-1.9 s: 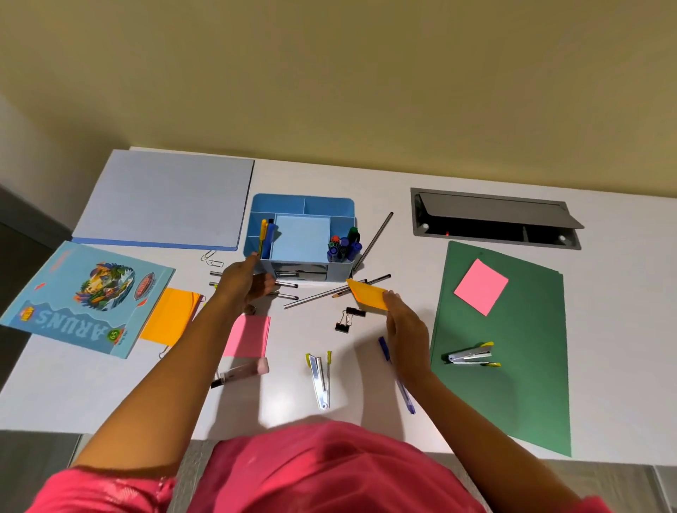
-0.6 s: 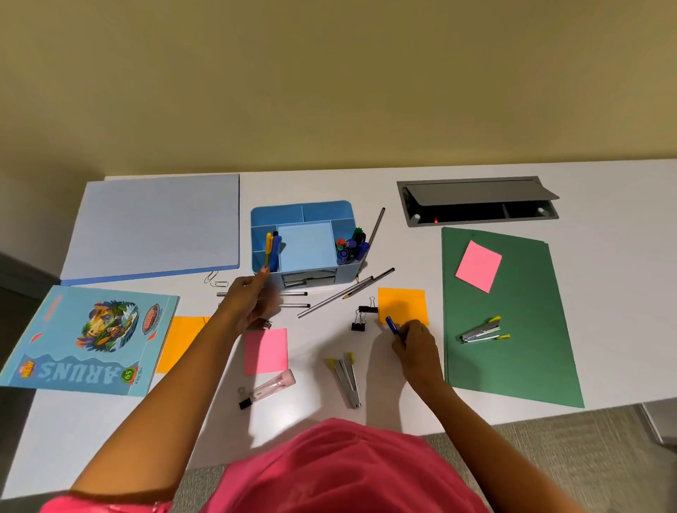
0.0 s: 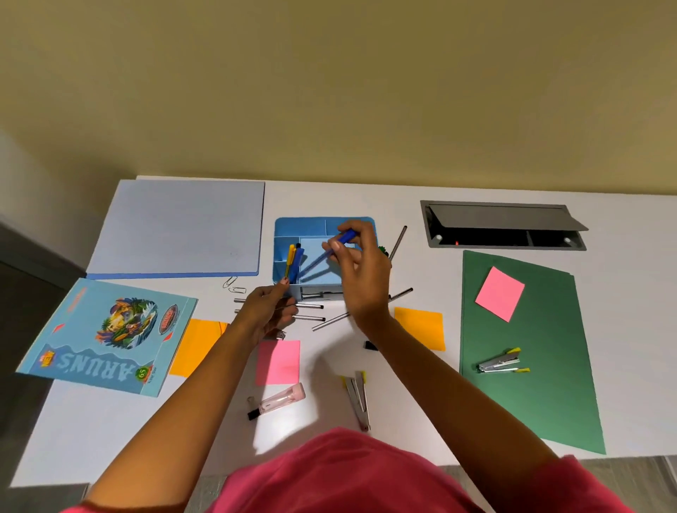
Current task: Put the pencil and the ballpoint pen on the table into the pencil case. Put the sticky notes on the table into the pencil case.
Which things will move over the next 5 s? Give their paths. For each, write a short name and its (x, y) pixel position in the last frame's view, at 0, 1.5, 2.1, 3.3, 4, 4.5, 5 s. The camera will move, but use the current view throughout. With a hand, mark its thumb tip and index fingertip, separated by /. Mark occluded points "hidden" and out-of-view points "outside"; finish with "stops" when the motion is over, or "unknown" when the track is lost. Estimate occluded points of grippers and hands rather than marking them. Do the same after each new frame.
orange sticky note pad: (421, 328) (421, 328) (421, 328) (402, 211) (342, 214) (348, 209) (348, 209)
blue ballpoint pen: (329, 252) hidden (297, 277) stops
left hand: (289, 280)/(293, 296) (266, 284)/(284, 288) (285, 322)/(294, 322) (279, 270)/(287, 277) (278, 271)/(285, 269) stops
right hand: (338, 242)/(341, 231) (281, 279)/(279, 274) (410, 294)/(412, 284) (434, 210)/(424, 202) (357, 208)/(349, 203) (464, 254)/(464, 242) (488, 302)/(494, 270)

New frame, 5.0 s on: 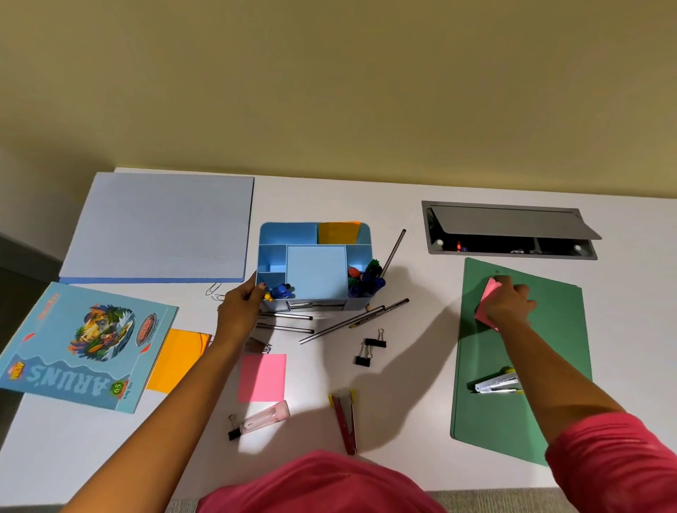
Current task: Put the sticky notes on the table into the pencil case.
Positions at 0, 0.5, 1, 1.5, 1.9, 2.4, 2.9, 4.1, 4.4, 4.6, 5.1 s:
pink sticky note pad: (490, 304) (473, 310) (439, 272) (438, 270) (411, 252) (340, 227) (335, 234) stops
right hand: (489, 316)/(497, 281) (478, 307)/(480, 303) (443, 267)/(452, 269) (441, 269)/(439, 283) (429, 247)/(446, 237) (346, 214)/(337, 211) (341, 209)/(331, 207) (284, 367)/(284, 337) (277, 376)/(291, 342) (271, 382)/(291, 335) (293, 361)/(289, 346)

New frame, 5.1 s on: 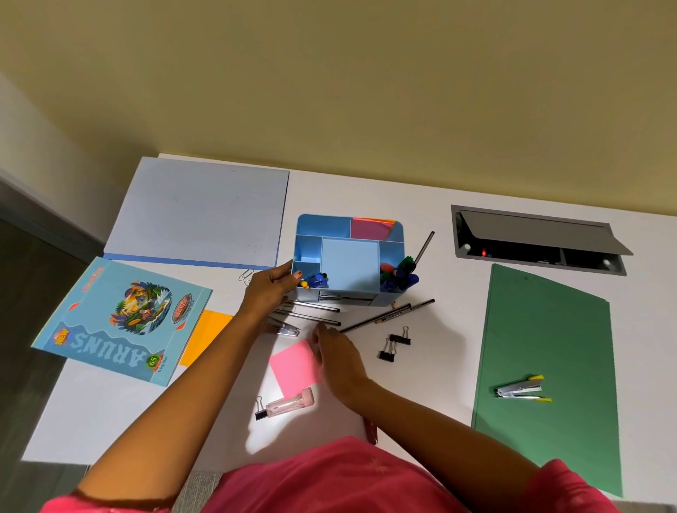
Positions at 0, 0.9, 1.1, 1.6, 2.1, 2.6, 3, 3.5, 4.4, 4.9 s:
pink sticky note pad: (295, 368) (294, 369) (294, 368) (333, 279) (367, 229) stops
orange and pink sticky note pad: (205, 336) (205, 336) (205, 336) (205, 336) (205, 336) (205, 336) (205, 336) (215, 323) (359, 215) (375, 210)
left hand: (300, 274)/(290, 263) (300, 274)/(291, 263) (300, 275)/(291, 264) (300, 276)/(295, 263) (300, 273)/(293, 263) (300, 273)/(292, 263) (259, 304)/(261, 296) (226, 333)/(213, 337) (278, 253)/(280, 242) (296, 268)/(294, 256)
right hand: (320, 350)/(316, 335) (306, 365)/(306, 335) (307, 367)/(306, 348) (351, 276)/(367, 267) (378, 223)/(376, 220) (373, 220)/(371, 214) (342, 262)/(339, 258) (299, 315)/(289, 310) (381, 205)/(374, 200) (397, 197)/(392, 195)

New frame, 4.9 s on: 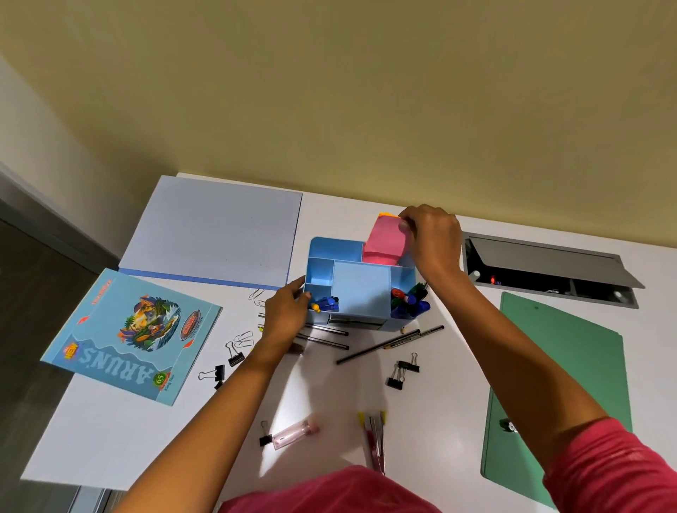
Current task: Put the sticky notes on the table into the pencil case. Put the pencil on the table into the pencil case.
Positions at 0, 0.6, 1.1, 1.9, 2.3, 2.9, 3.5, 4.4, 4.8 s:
orange and pink sticky note pad: (387, 236) (379, 254) (373, 261) (383, 261) stops
short gray pencil: (414, 337) (414, 337) (414, 337) (414, 337) (408, 349) (438, 323) (379, 264) (320, 284) (320, 284)
gray striped pencil: (378, 346) (378, 346) (378, 346) (378, 346) (387, 349) (378, 351) (285, 349) (245, 304) (271, 294)
left hand: (308, 290)/(305, 278) (307, 289)/(306, 276) (306, 288)/(306, 277) (289, 327)/(299, 334) (341, 364)/(339, 354) (323, 360)/(328, 361) (230, 337)/(235, 337) (199, 297)/(200, 295) (193, 296)/(202, 293)
right hand: (410, 224)/(405, 222) (389, 248)/(386, 238) (375, 260)/(377, 257) (445, 330)/(439, 317) (428, 354)/(426, 344) (450, 363)/(437, 336) (366, 264)/(365, 263) (362, 259)/(359, 254) (331, 287)/(328, 265)

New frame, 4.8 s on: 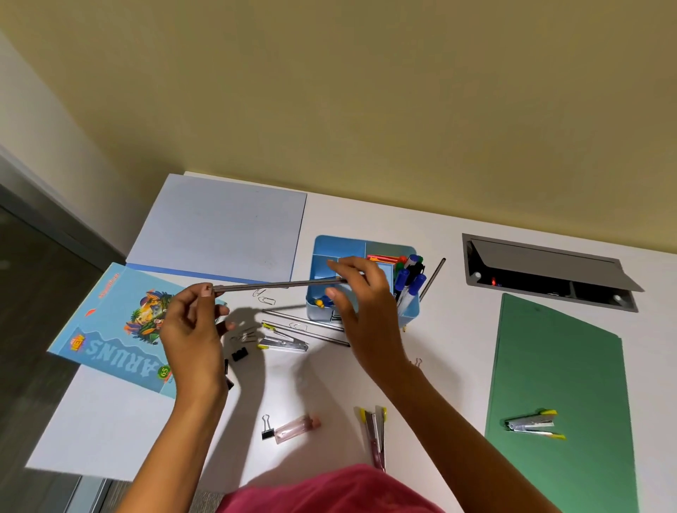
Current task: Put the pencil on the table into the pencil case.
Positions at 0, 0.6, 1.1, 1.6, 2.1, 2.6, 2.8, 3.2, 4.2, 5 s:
gray striped pencil: (279, 285) (381, 237) (355, 249) (333, 262) (333, 276) (333, 276) (333, 276) (333, 276) hidden hidden
gray striped pencil: (305, 319) (305, 319) (305, 319) (305, 319) (319, 326) (320, 323) (319, 341) (326, 344) (282, 346) (295, 312)
gray striped pencil: (306, 333) (306, 333) (306, 333) (306, 333) (319, 330) (323, 328) (325, 344) (335, 352) (335, 258) (330, 276)
left hand: (202, 288)/(210, 285) (221, 300)/(242, 291) (257, 335)/(270, 332) (292, 320)/(296, 305) (280, 354)/(290, 332) (296, 324)/(296, 320) (304, 336)/(303, 336) (301, 347)/(305, 342) (247, 364)/(263, 352) (266, 334)/(277, 327)
right hand: (336, 282)/(333, 260) (362, 250)/(352, 249) (334, 247)/(334, 263) (351, 246)/(355, 245) (376, 289)/(381, 280) (355, 339)/(351, 326) (335, 359)/(335, 338) (361, 359)/(361, 352) (333, 249)/(336, 257) (360, 269)/(355, 258)

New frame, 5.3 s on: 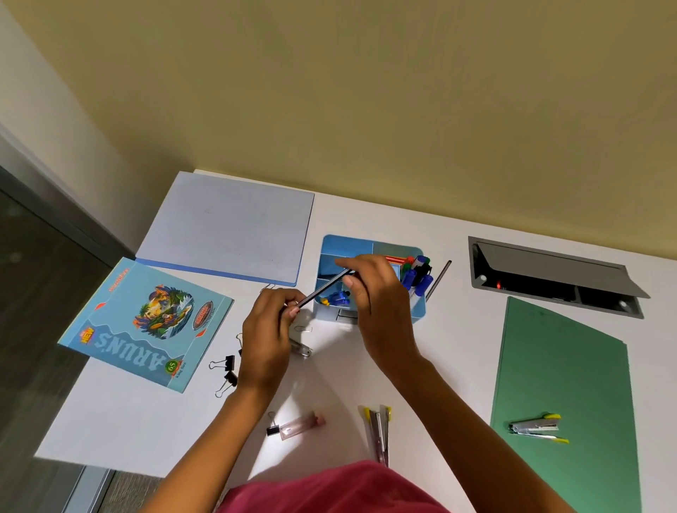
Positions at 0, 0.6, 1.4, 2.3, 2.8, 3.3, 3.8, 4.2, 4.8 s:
gray striped pencil: (317, 292) (312, 273) (348, 254) hidden hidden hidden hidden hidden hidden
gray striped pencil: (437, 282) (437, 282) (437, 282) (437, 282) (437, 282) (437, 284) (443, 288) (399, 246) (328, 274)
left hand: (289, 305)/(301, 298) (308, 271)/(310, 248) (269, 312)/(278, 308) (317, 297)/(321, 279) (320, 294)/(322, 281) (319, 293)/(321, 280) (314, 299)/(304, 295) stops
right hand: (353, 269)/(342, 261) (337, 270)/(342, 270) (345, 247)/(346, 263) (330, 269)/(328, 272) (482, 247)/(474, 235) (420, 300)/(434, 312) (465, 296)/(462, 298) (432, 250)/(429, 249) (355, 273)/(339, 259)

